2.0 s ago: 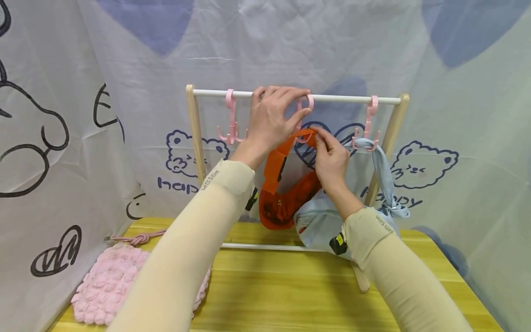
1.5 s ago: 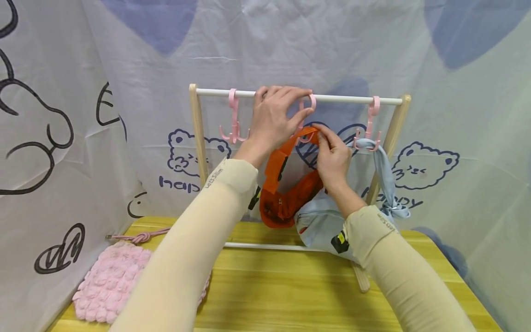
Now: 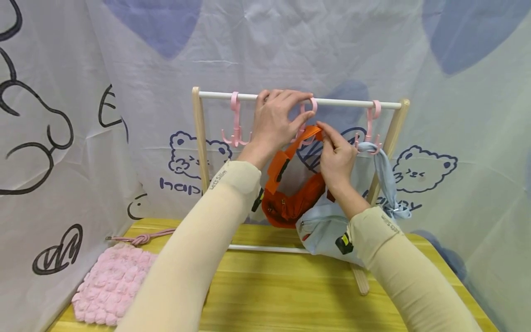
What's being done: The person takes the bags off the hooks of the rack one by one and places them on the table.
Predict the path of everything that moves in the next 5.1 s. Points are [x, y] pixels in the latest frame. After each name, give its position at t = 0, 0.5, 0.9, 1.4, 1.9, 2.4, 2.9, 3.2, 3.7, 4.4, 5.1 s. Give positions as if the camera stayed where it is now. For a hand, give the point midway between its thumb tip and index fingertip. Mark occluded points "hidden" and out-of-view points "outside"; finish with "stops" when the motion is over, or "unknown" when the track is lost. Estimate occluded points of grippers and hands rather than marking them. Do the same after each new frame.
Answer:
orange waist bag: [290, 204] [291, 207] [291, 209] [292, 211] [292, 215] [292, 217] [290, 217] [289, 217] [289, 219] [290, 221] [284, 227]
left hand: [309, 107] [309, 107] [309, 107] [309, 106] [308, 107] [298, 108] [277, 134] [267, 162] [263, 190] [270, 211] [260, 209]
right hand: [316, 127] [317, 130] [316, 131] [317, 131] [315, 134] [311, 133] [305, 131] [303, 131] [301, 131] [303, 133] [312, 139]

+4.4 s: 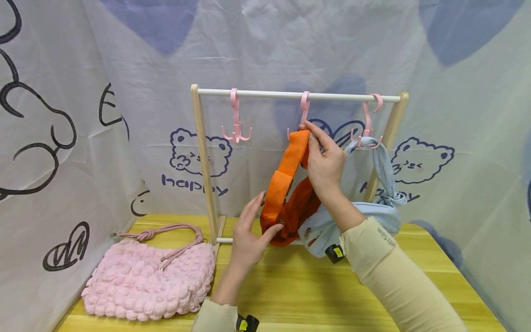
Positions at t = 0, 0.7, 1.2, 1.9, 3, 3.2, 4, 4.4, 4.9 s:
orange waist bag: [290, 217] [285, 222] [279, 220] [258, 223] [242, 231] [244, 231] [253, 236] [260, 240] [267, 244]
left hand: [271, 206] [261, 205] [252, 203] [221, 195] [208, 193] [207, 193] [204, 191] [207, 192] [218, 197]
right hand: [303, 129] [312, 135] [313, 144] [292, 165] [270, 202] [277, 210] [294, 222] [303, 224] [314, 227]

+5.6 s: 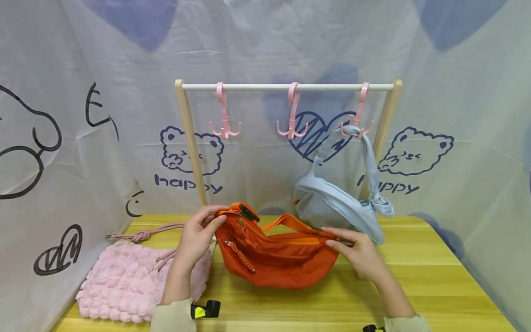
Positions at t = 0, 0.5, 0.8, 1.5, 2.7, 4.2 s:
orange waist bag: [277, 258] [280, 267] [280, 272] [283, 278] [283, 279] [295, 282]
left hand: [228, 210] [232, 221] [234, 227] [234, 240] [235, 248] [242, 232]
right hand: [320, 232] [318, 238] [318, 241] [318, 245] [317, 252] [315, 235]

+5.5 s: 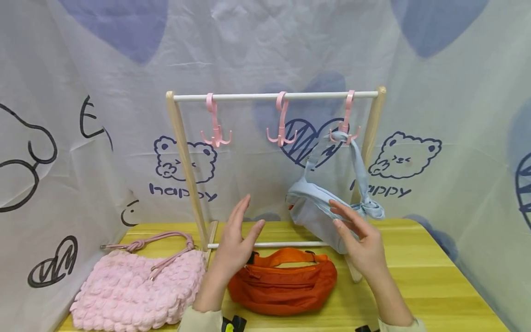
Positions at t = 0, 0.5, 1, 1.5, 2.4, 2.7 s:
left hand: [256, 205] [278, 193] [296, 172] [310, 153] [327, 133] [329, 136]
right hand: [329, 211] [353, 188] [365, 151] [361, 118] [342, 101] [343, 101]

